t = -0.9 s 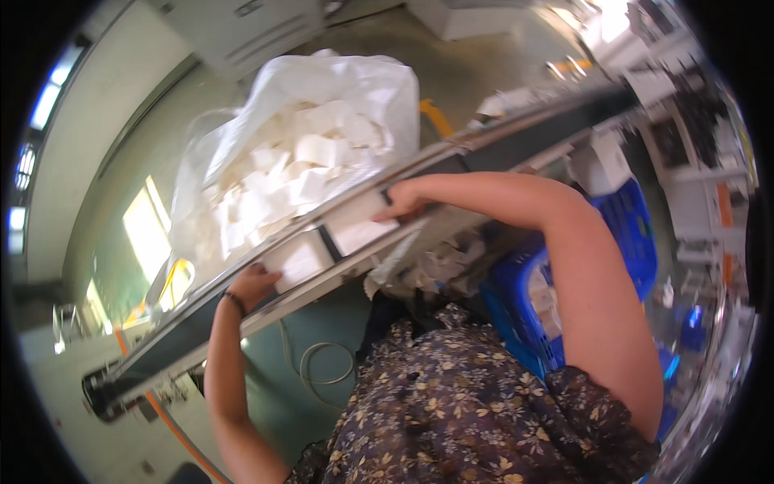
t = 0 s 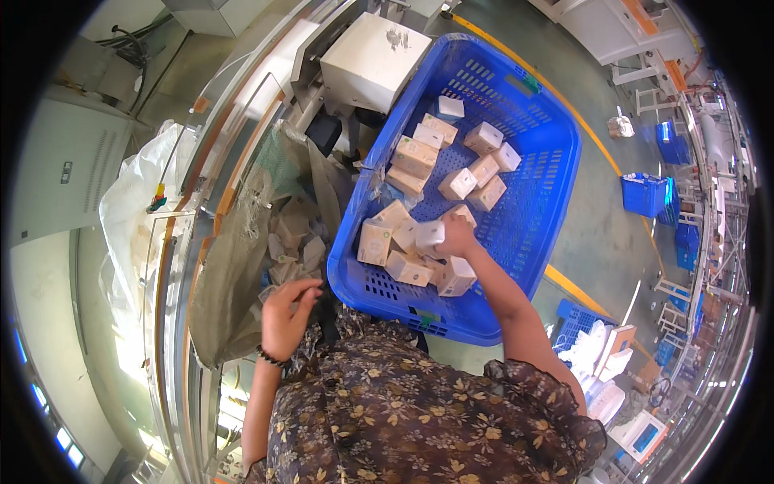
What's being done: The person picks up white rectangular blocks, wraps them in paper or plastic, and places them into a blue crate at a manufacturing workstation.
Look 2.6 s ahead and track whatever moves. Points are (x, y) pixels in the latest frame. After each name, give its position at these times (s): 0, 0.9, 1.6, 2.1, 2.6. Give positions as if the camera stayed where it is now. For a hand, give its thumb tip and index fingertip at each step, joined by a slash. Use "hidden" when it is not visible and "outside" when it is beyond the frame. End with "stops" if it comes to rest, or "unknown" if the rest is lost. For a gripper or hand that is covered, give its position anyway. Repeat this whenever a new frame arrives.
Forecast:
white tissue block, initially plastic-wrapped: (431, 236) (225, 328) (258, 382) (276, 343) (335, 196)
left hand: (312, 294)/(317, 283) (204, 325)/(219, 303) (251, 335)/(257, 319) (228, 320)/(243, 330) (295, 313)/(288, 307)
right hand: (440, 247)/(445, 222) (232, 353)/(232, 344) (212, 416)/(227, 405) (265, 337)/(260, 312) (352, 191)/(352, 168)

